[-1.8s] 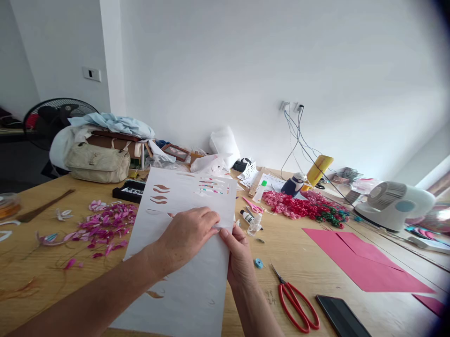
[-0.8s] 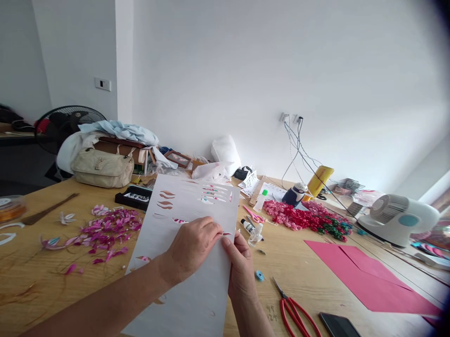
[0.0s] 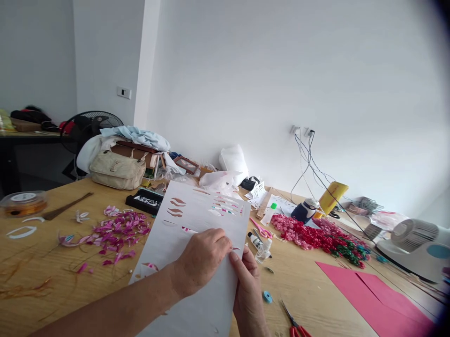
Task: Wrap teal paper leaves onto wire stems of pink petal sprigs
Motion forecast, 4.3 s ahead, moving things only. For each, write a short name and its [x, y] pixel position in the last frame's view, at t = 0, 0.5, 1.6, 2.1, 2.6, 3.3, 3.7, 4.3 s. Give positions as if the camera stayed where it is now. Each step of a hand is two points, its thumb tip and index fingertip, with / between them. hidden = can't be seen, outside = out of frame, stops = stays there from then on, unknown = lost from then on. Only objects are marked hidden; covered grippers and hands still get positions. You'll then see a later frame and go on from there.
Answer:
white die-cut paper sheet: [193, 264] [192, 264] [191, 268] [191, 275] [186, 281] [204, 263] [204, 261] [206, 258]
left hand: [224, 241]/[225, 252] [227, 246]/[228, 255] [216, 246]/[219, 256] [222, 249]/[224, 257] [219, 247]/[217, 259] [172, 210]/[176, 204] [165, 214]/[161, 212] [184, 239]/[188, 236]
right hand: [233, 254]/[234, 251] [230, 252]/[231, 251] [229, 252]/[225, 254] [232, 250]/[226, 254] [233, 251]/[225, 256] [256, 246]/[250, 243] stops

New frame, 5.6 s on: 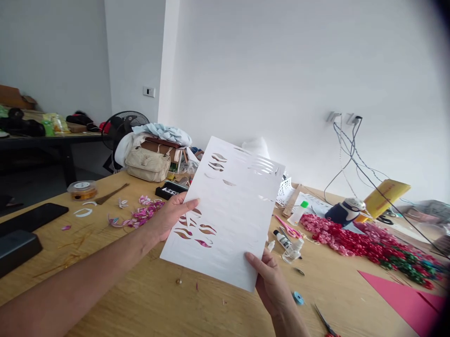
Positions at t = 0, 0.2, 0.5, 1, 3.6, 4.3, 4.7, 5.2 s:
white die-cut paper sheet: [228, 210] [225, 211] [235, 210] [236, 215] [201, 176] stops
small white paper leaf: hidden hidden hidden hidden hidden [197, 271] [201, 285] [211, 290]
small white paper leaf: hidden hidden hidden hidden hidden [198, 270] [202, 283] [211, 288]
small white paper leaf: hidden hidden hidden hidden hidden [190, 272] [203, 291] [213, 301]
left hand: [202, 202]/[207, 196] [201, 200]/[205, 195] [197, 199]/[205, 202] [197, 211]/[199, 211] unknown
right hand: [248, 252]/[243, 240] [247, 249]/[244, 238] [250, 246]/[248, 235] [254, 247]/[253, 234] unknown

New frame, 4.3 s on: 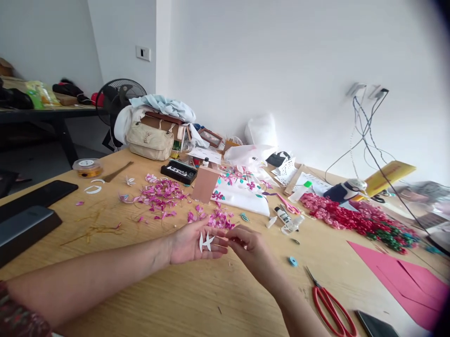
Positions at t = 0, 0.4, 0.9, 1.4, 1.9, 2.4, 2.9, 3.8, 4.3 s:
small white paper leaf: [209, 242] [213, 253] [222, 257] [224, 266] [238, 251] [240, 246] [229, 259] stops
small white paper leaf: [208, 241] [212, 251] [219, 255] [222, 264] [222, 261] [223, 268] stops
small white paper leaf: [201, 242] [213, 257] [221, 264] [222, 277] [223, 266] [224, 274] stops
left hand: [210, 214]/[225, 233] [219, 225]/[232, 242] [226, 229]/[241, 244] [230, 242]/[241, 260] [230, 245]/[237, 255] [233, 244]/[236, 253] [223, 257]/[220, 263] [223, 256]/[221, 262] [220, 254]/[220, 260]
right hand: [229, 240]/[222, 242] [220, 254]/[212, 253] [228, 258]/[222, 257] [231, 266]/[229, 269] [246, 253]/[245, 258] [246, 249]/[249, 256] [235, 258]/[236, 264] [232, 257]/[232, 263] [235, 253]/[237, 257]

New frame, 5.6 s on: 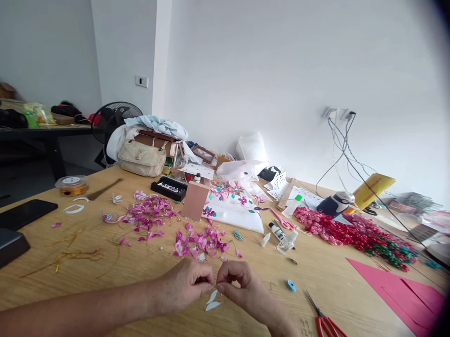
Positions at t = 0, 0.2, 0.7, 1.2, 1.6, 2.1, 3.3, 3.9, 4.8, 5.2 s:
small white paper leaf: [214, 287] [213, 292] [212, 285] [212, 285] [211, 274] [208, 274] [212, 264] [211, 271] [209, 277] [206, 282]
small white paper leaf: [212, 297] [212, 297] [212, 297] [212, 297] [212, 297] [212, 297] [213, 262] [212, 268] [211, 275] [207, 280]
left hand: [209, 288]/[207, 295] [207, 295]/[206, 301] [207, 288]/[204, 288] [212, 285]/[206, 285] [209, 278]/[205, 281] [208, 278]/[205, 280] [213, 268]/[209, 271] [209, 274]/[206, 277] [209, 280]/[204, 281] [205, 290]/[201, 287]
right hand: [218, 286]/[220, 291] [218, 293]/[219, 298] [229, 275]/[231, 273] [217, 274]/[222, 279] [228, 285]/[222, 286] [220, 294]/[214, 300] [214, 263]/[218, 258] [209, 268]/[215, 274] [206, 274]/[213, 278] [202, 284]/[208, 286]

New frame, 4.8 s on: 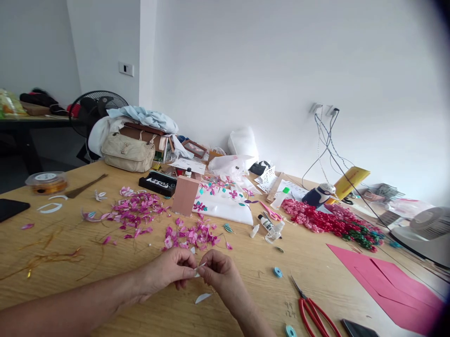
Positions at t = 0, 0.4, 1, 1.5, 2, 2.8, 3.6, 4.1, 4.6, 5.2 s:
left hand: [199, 273]/[194, 274] [195, 283]/[191, 280] [194, 281]/[189, 284] [192, 273]/[191, 279] [189, 273]/[191, 282] [188, 269]/[193, 278] [188, 269]/[196, 277] [189, 271]/[196, 280] [188, 271]/[197, 279] [187, 270]/[196, 276]
right hand: [195, 267]/[204, 270] [192, 278]/[199, 278] [197, 280]/[192, 285] [197, 274]/[194, 281] [198, 275]/[195, 281] [195, 272]/[195, 276] [195, 272]/[196, 276] [198, 269]/[199, 278] [198, 271]/[198, 281] [198, 271]/[196, 280]

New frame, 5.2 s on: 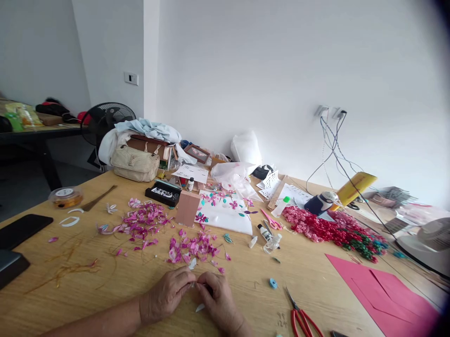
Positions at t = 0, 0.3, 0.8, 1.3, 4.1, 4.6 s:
white die-cut paper sheet: [191, 172] [191, 172] [191, 172] [191, 172] [194, 172] [205, 155]
small white paper leaf: [193, 285] [194, 284] [194, 293] [193, 298] hidden hidden
left hand: [189, 283]/[197, 288] [190, 282]/[197, 287] [187, 293]/[193, 295] [187, 298]/[190, 304] [185, 166]/[187, 167] [196, 139]/[197, 139]

